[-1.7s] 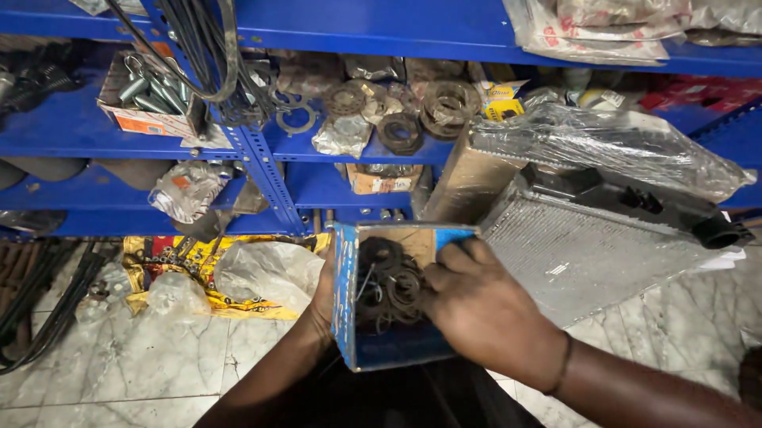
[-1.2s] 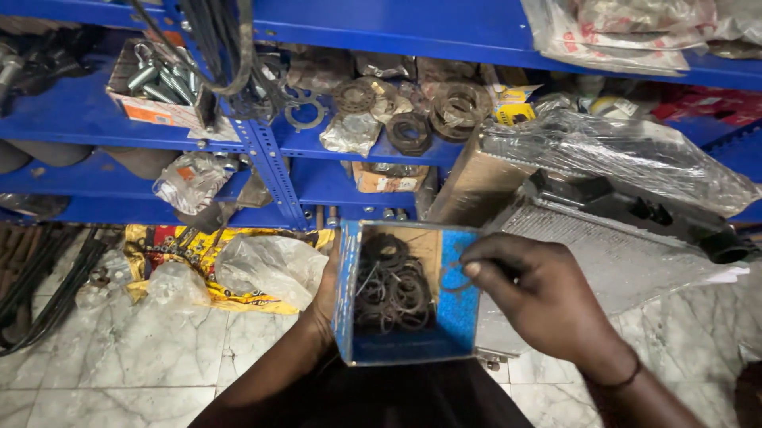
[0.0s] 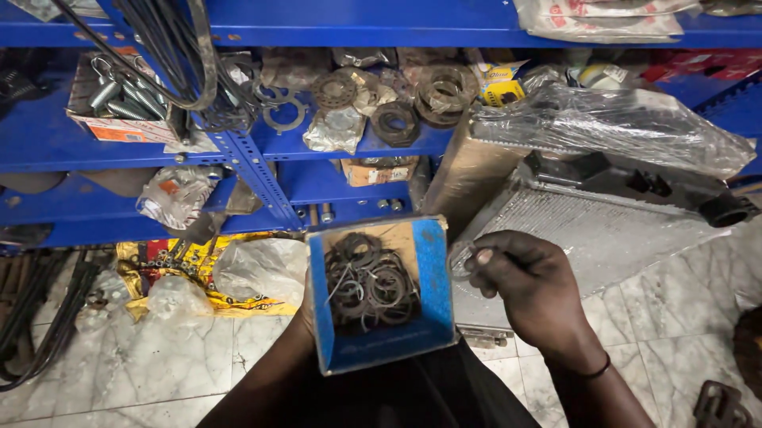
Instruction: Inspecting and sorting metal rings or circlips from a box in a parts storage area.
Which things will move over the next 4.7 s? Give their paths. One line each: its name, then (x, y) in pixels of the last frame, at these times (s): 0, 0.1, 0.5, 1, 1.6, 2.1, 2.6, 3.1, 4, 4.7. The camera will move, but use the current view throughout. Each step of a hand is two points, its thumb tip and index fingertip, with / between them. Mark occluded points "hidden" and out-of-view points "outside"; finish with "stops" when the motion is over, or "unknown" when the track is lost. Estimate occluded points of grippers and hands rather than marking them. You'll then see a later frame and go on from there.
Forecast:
blue cardboard box of circlips: (381, 294) (379, 297) (364, 301) (360, 308) (371, 305) (368, 304) (373, 307) (386, 311) (380, 308) (374, 307)
dark metal circlip: (466, 260) (474, 252) (472, 240) (469, 243) hidden hidden hidden hidden hidden hidden
dark metal circlip: hidden hidden hidden hidden hidden hidden hidden (422, 291) (402, 317) hidden
left hand: (328, 243)/(374, 247) (330, 240)/(375, 246) (342, 235)/(386, 242) (347, 284)/(381, 290) (328, 247)/(370, 252) (335, 252)/(367, 254) (333, 252)/(371, 259) (327, 245)/(383, 256) (329, 244)/(381, 255) (327, 248)/(374, 258)
right hand: (482, 254)/(472, 253) (495, 243)/(487, 245) (496, 239)/(486, 239) (491, 240)/(479, 240) (496, 288)/(487, 289) (389, 331)/(384, 315) (388, 327)/(380, 313) (430, 286)/(430, 274) (413, 311)/(410, 307) (396, 304)/(393, 285)

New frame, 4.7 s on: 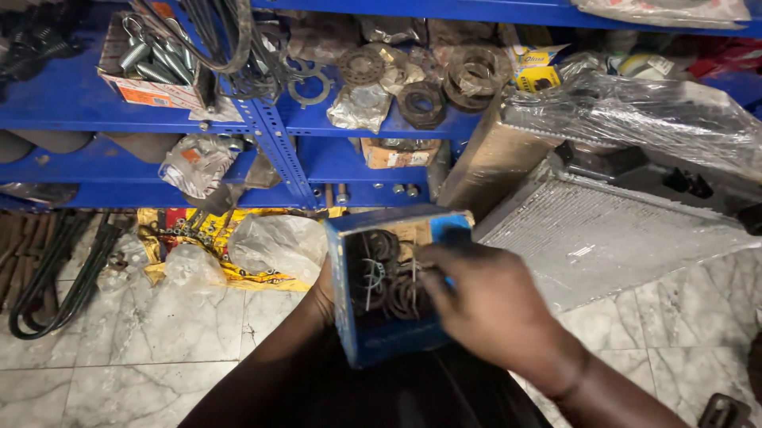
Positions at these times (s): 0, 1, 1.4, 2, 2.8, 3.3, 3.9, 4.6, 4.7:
blue cardboard box of circlips: (395, 285) (403, 284) (405, 292) (405, 312) (386, 312) (385, 309) (390, 309) (379, 297) (378, 295)
circlips bundled with white wire tie: hidden hidden hidden (425, 278) (423, 257) (414, 260) (415, 263) (400, 258) (403, 256)
left hand: (354, 223)/(399, 238) (360, 196)/(404, 205) (360, 222)/(400, 216) (417, 233)/(419, 235) (415, 249)/(442, 233) (414, 246)/(449, 234) (421, 250)/(443, 252) (423, 235)/(442, 239) (421, 235)/(442, 242)
right hand: (425, 275)/(423, 258) (406, 274)/(405, 257) (446, 284)/(448, 272) (438, 275)/(432, 258) (445, 255)/(438, 243) (468, 266)/(476, 241) (491, 268)/(497, 248) (421, 317)/(424, 300) (418, 316)/(422, 298)

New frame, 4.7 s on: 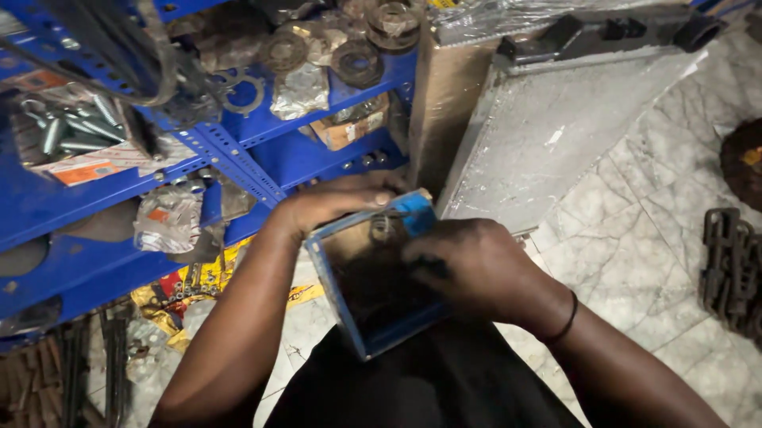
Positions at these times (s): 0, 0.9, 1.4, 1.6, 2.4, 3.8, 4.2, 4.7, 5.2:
blue cardboard box of circlips: (374, 273) (360, 268) (370, 286) (375, 285) (377, 289) stops
circlips bundled with white wire tie: (381, 227) (366, 228) (402, 248) (404, 245) (401, 225) (392, 219) stops
left hand: (388, 200)/(412, 198) (381, 208)/(393, 195) (376, 211)/(398, 191) (379, 215)/(406, 192) (388, 226)/(400, 226) (375, 219)/(390, 216) (376, 219)/(392, 214) (375, 219)/(392, 213) (369, 220)/(394, 218)
right hand: (418, 275)/(414, 258) (385, 310)/(367, 301) (419, 249)/(410, 249) (420, 244)/(410, 242) (446, 205)/(425, 206) (446, 230)/(438, 219) (430, 237)/(426, 224) (398, 224)/(401, 207) (404, 224)/(399, 216)

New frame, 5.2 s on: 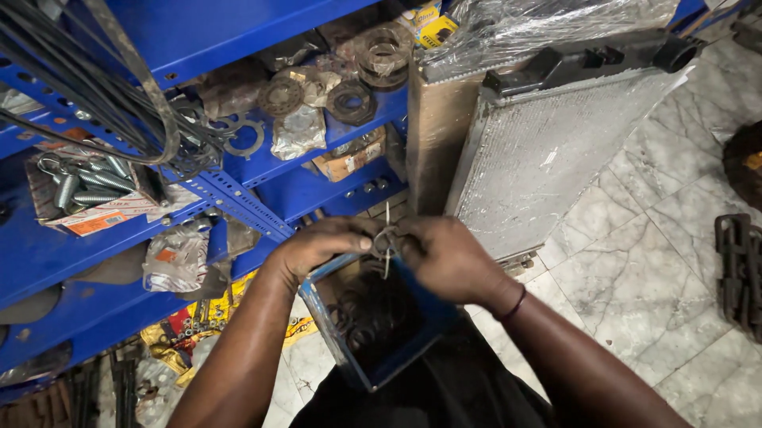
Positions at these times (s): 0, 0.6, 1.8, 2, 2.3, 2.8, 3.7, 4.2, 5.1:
circlips bundled with white wire tie: (387, 243) (383, 241) (376, 241) (374, 242) (374, 242) (373, 240) (373, 248) (372, 246) (372, 259)
left hand: (367, 244)/(393, 239) (365, 250)/(379, 247) (356, 247)/(375, 239) (353, 247)/(374, 235) (354, 246)/(370, 239) (355, 247)/(369, 242) (351, 253)/(373, 241) (352, 256)/(369, 250) (347, 248)/(366, 245)
right hand: (402, 245)/(397, 238) (405, 239)/(401, 222) (392, 251)/(394, 241) (388, 250)/(394, 239) (384, 249)/(389, 239) (385, 244)/(392, 233) (403, 253)/(404, 250) (381, 247)/(388, 234) (392, 262)/(389, 255)

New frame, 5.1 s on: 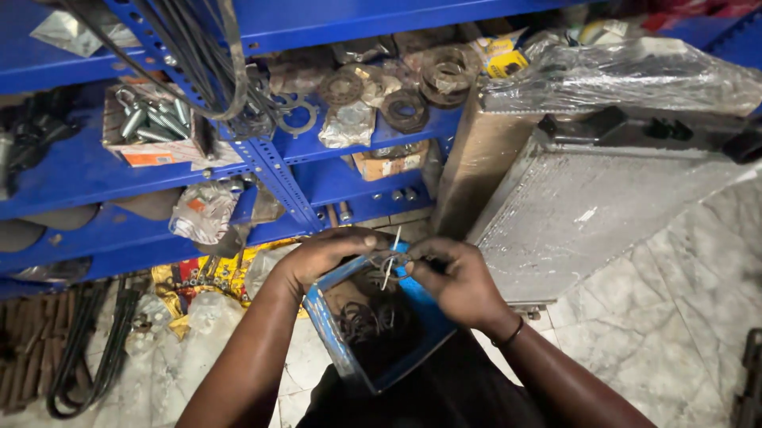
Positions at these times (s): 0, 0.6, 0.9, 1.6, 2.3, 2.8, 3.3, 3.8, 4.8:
blue cardboard box of circlips: (380, 320) (381, 326) (380, 329) (383, 326) (386, 331) (389, 332) (391, 332) (388, 334) (394, 336)
circlips bundled with white wire tie: (392, 260) (391, 271) (385, 278) (394, 278) (389, 275) (392, 266) (389, 271) (387, 272) (405, 282)
left hand: (371, 243)/(389, 245) (362, 261)/(376, 256) (364, 263)/(376, 259) (368, 260)/(381, 253) (372, 259)/(389, 251) (372, 264)/(385, 257) (373, 266)/(389, 260) (377, 264)/(391, 264) (393, 270)/(402, 266)
right hand: (411, 269)/(409, 261) (408, 272)/(409, 270) (409, 288)/(406, 281) (410, 279)/(405, 274) (391, 282)/(391, 273) (402, 273)/(403, 273) (395, 277)/(389, 272) (392, 276)/(391, 275) (409, 262)/(402, 262)

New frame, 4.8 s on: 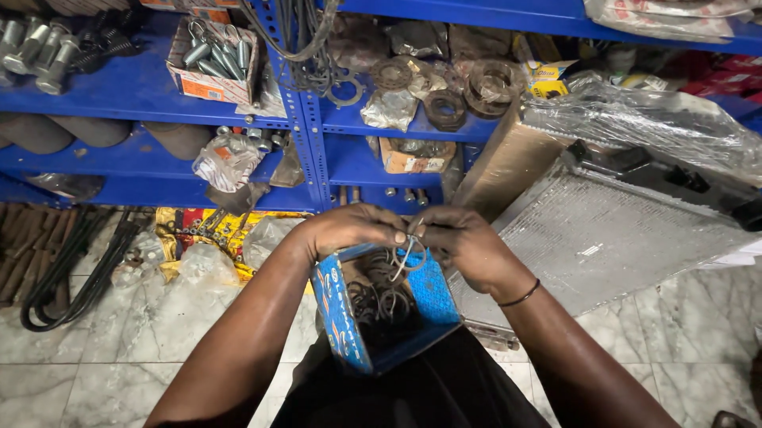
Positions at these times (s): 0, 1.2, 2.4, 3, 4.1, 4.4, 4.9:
left hand: (400, 240)/(408, 242) (406, 239)/(410, 239) (402, 233)/(408, 233) (411, 238)/(419, 234) (415, 254)/(419, 255) stops
right hand: (417, 235)/(410, 233) (424, 222)/(419, 230) (437, 217)/(435, 204) (430, 242)/(431, 251) (439, 233)/(440, 249) (437, 243)/(434, 247) (429, 260)/(430, 255)

